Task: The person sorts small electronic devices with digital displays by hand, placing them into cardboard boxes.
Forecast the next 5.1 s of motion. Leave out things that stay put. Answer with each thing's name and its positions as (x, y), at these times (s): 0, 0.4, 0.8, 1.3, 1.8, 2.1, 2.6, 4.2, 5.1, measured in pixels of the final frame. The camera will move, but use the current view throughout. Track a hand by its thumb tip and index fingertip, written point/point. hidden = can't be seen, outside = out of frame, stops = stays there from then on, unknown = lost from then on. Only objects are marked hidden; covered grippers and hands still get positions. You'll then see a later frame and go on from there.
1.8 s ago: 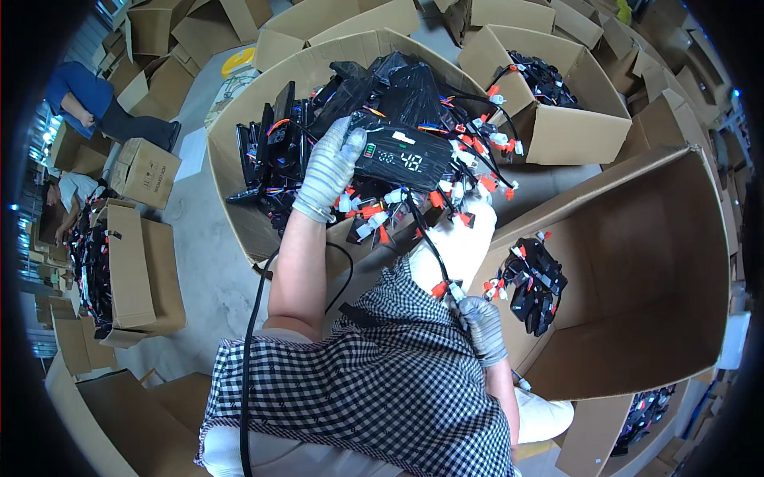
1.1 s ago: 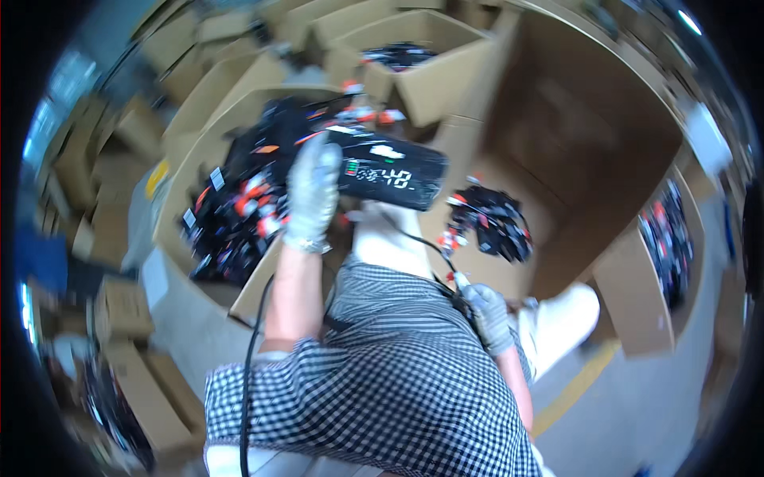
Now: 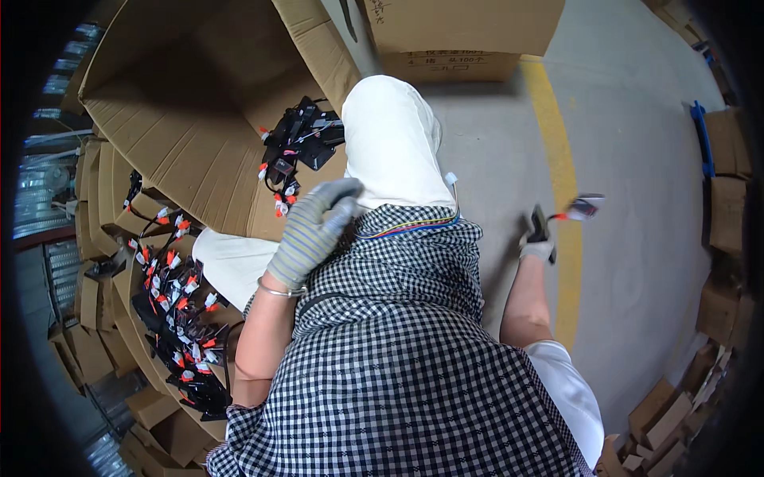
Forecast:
black digital display with cable: (412, 258) (527, 268) (527, 268) hidden hidden hidden hidden hidden hidden
black digital display with cable: (314, 153) (314, 153) (314, 153) (310, 154) (285, 170) (284, 178) (289, 176) hidden hidden
multicolored test cable with white connector: (406, 228) (421, 229) (151, 163) (250, 147) (261, 188) (263, 192) (268, 194) (235, 159) (254, 193)
left hand: (354, 206)/(355, 187) (393, 215)/(392, 198) (311, 194)/(312, 186) (296, 199)/(297, 199) (292, 222)/(294, 209) (297, 221)/(290, 211) (302, 228)/(302, 215) (189, 265)/(175, 267) (252, 205)/(279, 198)
right hand: (553, 236)/(546, 227) (508, 205)/(494, 203) (481, 116)/(488, 98) (292, 139)/(296, 139) (281, 184)/(276, 178) (282, 185)/(283, 187) (292, 198)/(287, 205) (315, 127)/(316, 123) (285, 185)/(284, 189)

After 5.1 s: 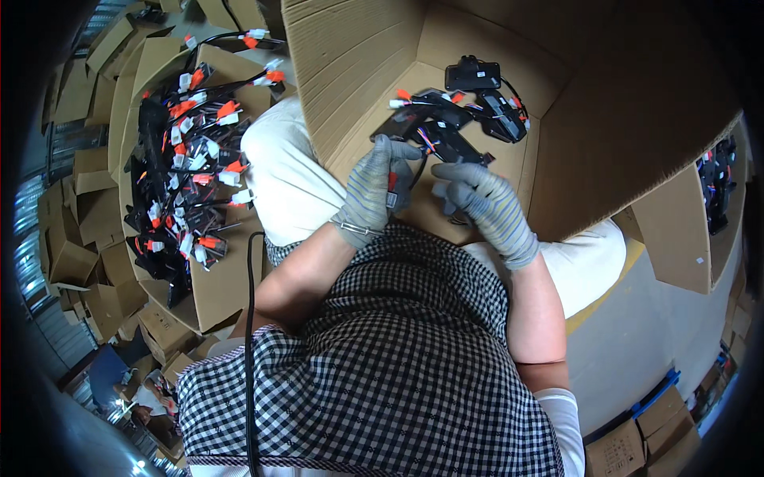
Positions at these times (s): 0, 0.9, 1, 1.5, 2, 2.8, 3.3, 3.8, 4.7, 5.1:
black digital display with cable: (400, 124) (415, 129) (418, 125) (423, 121) (455, 118) (335, 126) (119, 223) hidden hidden hidden
black digital display with cable: (455, 147) (455, 147) (455, 147) (455, 147) hidden hidden (328, 218) hidden hidden hidden
multicolored test cable with white connector: (454, 205) (490, 219) (492, 217) (495, 216) (491, 215) (429, 222) (482, 210) (387, 197) (356, 256) (365, 282)
left hand: (383, 141)/(413, 158) (398, 165)/(416, 170) (410, 168)/(416, 163) (433, 161)/(449, 174) (441, 130)/(441, 125) (308, 164)/(311, 134) (128, 253)/(132, 243) (344, 186)/(346, 163) (336, 240)/(351, 218) (344, 270)/(345, 247)
right hand: (455, 182)/(440, 170) (416, 223)/(410, 212) (419, 220)/(417, 207) (423, 224)/(421, 215) (396, 255)/(390, 249) (426, 220)/(415, 215) (379, 174)/(375, 160) (378, 177)/(375, 163) (334, 239)/(336, 193) (344, 262)/(344, 225)

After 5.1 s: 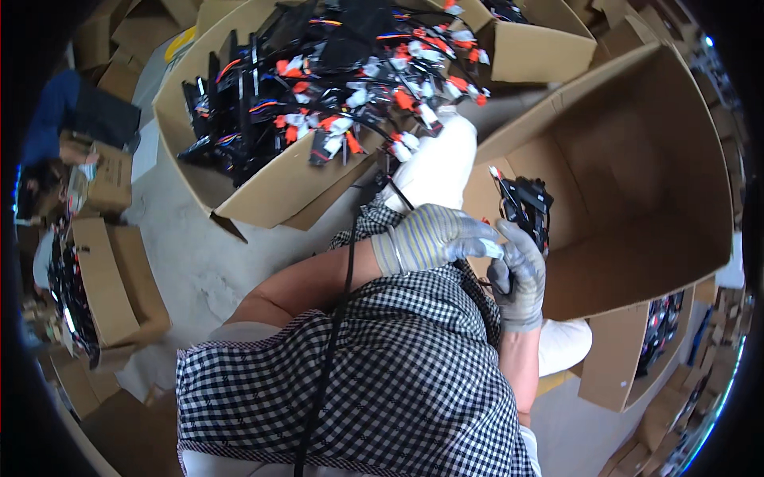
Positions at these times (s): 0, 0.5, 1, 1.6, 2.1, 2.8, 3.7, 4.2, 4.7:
black digital display with cable: hidden hidden (395, 162) (331, 116) (214, 62) hidden hidden hidden hidden
black digital display with cable: (537, 228) (537, 228) (537, 228) (537, 228) (537, 228) (537, 228) (523, 225) (524, 224) (488, 234)
multicolored test cable with white connector: (499, 268) (468, 263) (420, 304) (421, 298) (537, 293) (554, 254) (532, 253) (527, 260) (542, 279)
left hand: (481, 253)/(492, 238) (437, 191)/(447, 178) (372, 179)/(376, 172) (286, 132)/(312, 105) (226, 79)/(221, 69) (482, 200)/(484, 194) (507, 242)/(514, 230) (500, 259)/(504, 251) (488, 233)/(487, 228)
right hand: (515, 245)/(501, 224) (489, 276)/(475, 250) (442, 317)/(425, 298) (440, 299)/(420, 281) (495, 286)/(473, 263) (543, 259)/(540, 244) (546, 249)/(534, 233) (540, 260)/(527, 248) (496, 276)/(479, 275)

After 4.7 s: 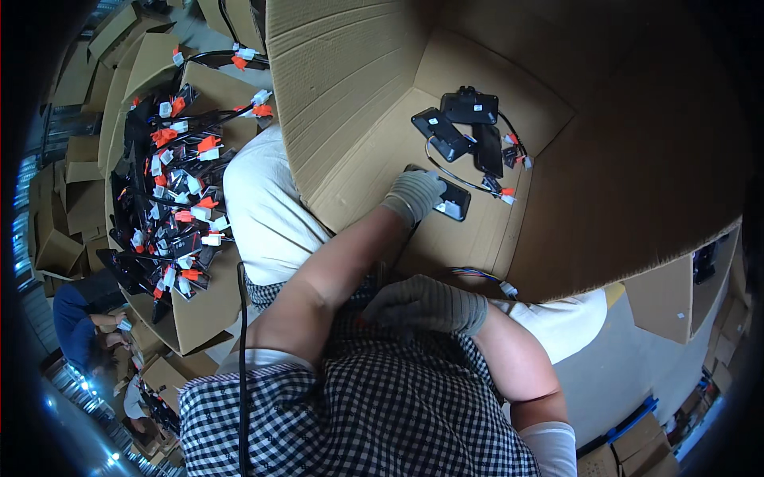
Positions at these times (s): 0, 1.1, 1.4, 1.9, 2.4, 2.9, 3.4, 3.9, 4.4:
black digital display with cable: (439, 193) (102, 252) hidden hidden hidden hidden hidden hidden hidden
black digital display with cable: (441, 134) (441, 134) (441, 134) (439, 137) (424, 185) (421, 194) (436, 164) (357, 135) (328, 133)
multicolored test cable with white connector: (475, 273) (494, 297) (518, 272) (486, 246) (432, 273) (471, 280) (483, 278) (387, 305) (394, 298)
left hand: (430, 200)/(428, 193) (145, 193)/(140, 173) (495, 200)/(502, 185) (457, 207)/(458, 199) (410, 273)/(417, 251) (383, 273)/(395, 262) (410, 171)/(419, 163) (305, 186)/(321, 137) (279, 185)/(293, 141)
right hand: (385, 316)/(369, 319) (409, 306)/(387, 294) (452, 311)/(421, 298) (500, 233)/(479, 218) (442, 259)/(425, 236) (410, 309)/(392, 300) (390, 325)/(371, 316) (395, 312)/(380, 307) (402, 296)/(390, 291)

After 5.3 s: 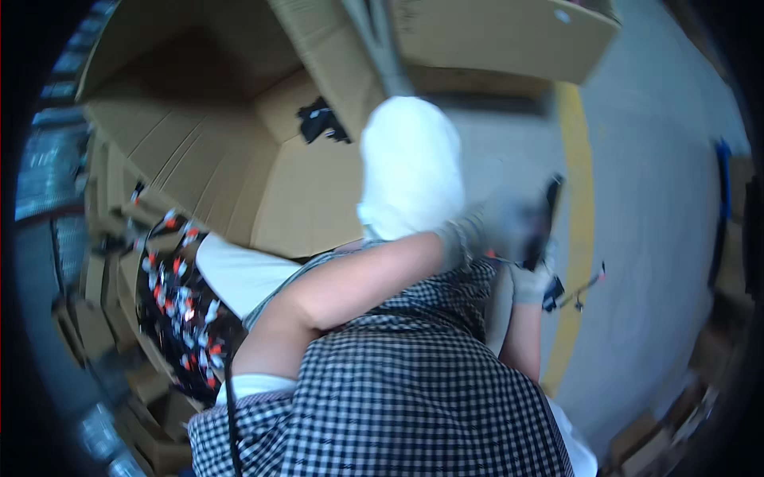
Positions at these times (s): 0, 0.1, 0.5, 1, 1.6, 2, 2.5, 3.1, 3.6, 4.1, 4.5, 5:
black digital display with cable: (350, 131) (350, 131) (350, 131) (350, 131) (364, 146) (338, 179) (282, 240) (297, 226) (299, 225) (365, 209) (317, 213) (150, 353)
multicolored test cable with white connector: (457, 297) (472, 298) (525, 302) (316, 181) (356, 222) (365, 245) (346, 246) (306, 286) (330, 253) (325, 257) (320, 268) (315, 279)
left hand: (521, 225)/(525, 224) (520, 241)/(524, 236) (330, 166)/(342, 166) (350, 156)/(347, 150) (346, 162)/(352, 158) (332, 239)/(334, 229) (298, 313)/(284, 272) (316, 292)/(298, 259) (328, 307)/(323, 286) (333, 214)/(337, 214) (282, 246)/(286, 225) (166, 364)/(161, 352)
right hand: (557, 239)/(537, 220) (545, 247)/(532, 235) (596, 207)/(584, 208) (308, 184)/(304, 176) (316, 171)/(310, 162) (325, 204)/(319, 198) (312, 212)/(307, 214) (305, 282)/(301, 261) (315, 299)/(309, 297) (321, 347)/(310, 349) (327, 350)/(311, 352) (312, 270)/(309, 270)

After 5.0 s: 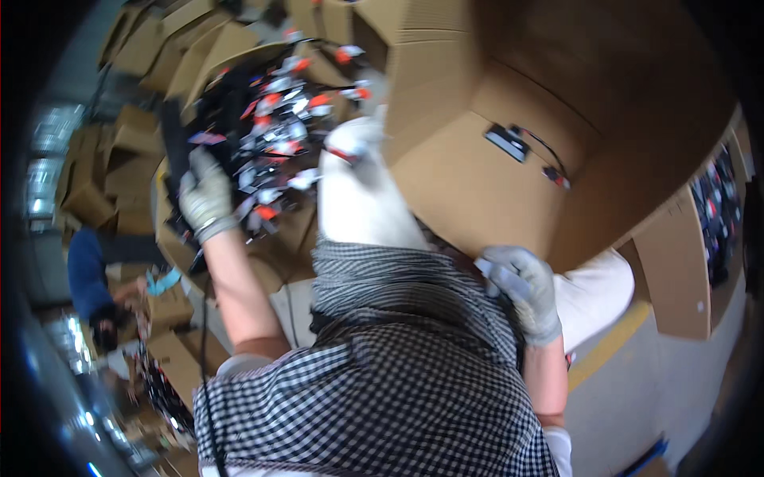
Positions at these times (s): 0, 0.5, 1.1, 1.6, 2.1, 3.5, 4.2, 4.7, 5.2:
black digital display with cable: (507, 142) (507, 142) (504, 147) (501, 188) (483, 202) (408, 125) hidden hidden hidden
large open cardboard box: (543, 125) (543, 125) (543, 125) (543, 125) (543, 125) (543, 125) (546, 79) (558, 58) hidden
multicolored test cable with white connector: (489, 274) (521, 214) (540, 214) (507, 242) hidden (467, 280) (553, 218) (561, 249) (644, 239)
left hand: (182, 167)/(189, 150) (543, 173)/(552, 164) (543, 210)/(544, 210) (490, 202)/(494, 199) (424, 249)/(432, 249) (367, 153)/(389, 129) (409, 190)/(411, 191) (417, 180)/(421, 162) (651, 57)/(650, 26)
right hand: (499, 269)/(486, 261) (527, 222)/(518, 207) (542, 230)/(538, 205) (514, 208)/(508, 195) (472, 272)/(455, 261) (479, 273)/(467, 270) (623, 185)/(648, 188) (629, 215)/(651, 208) (721, 280)/(721, 281)

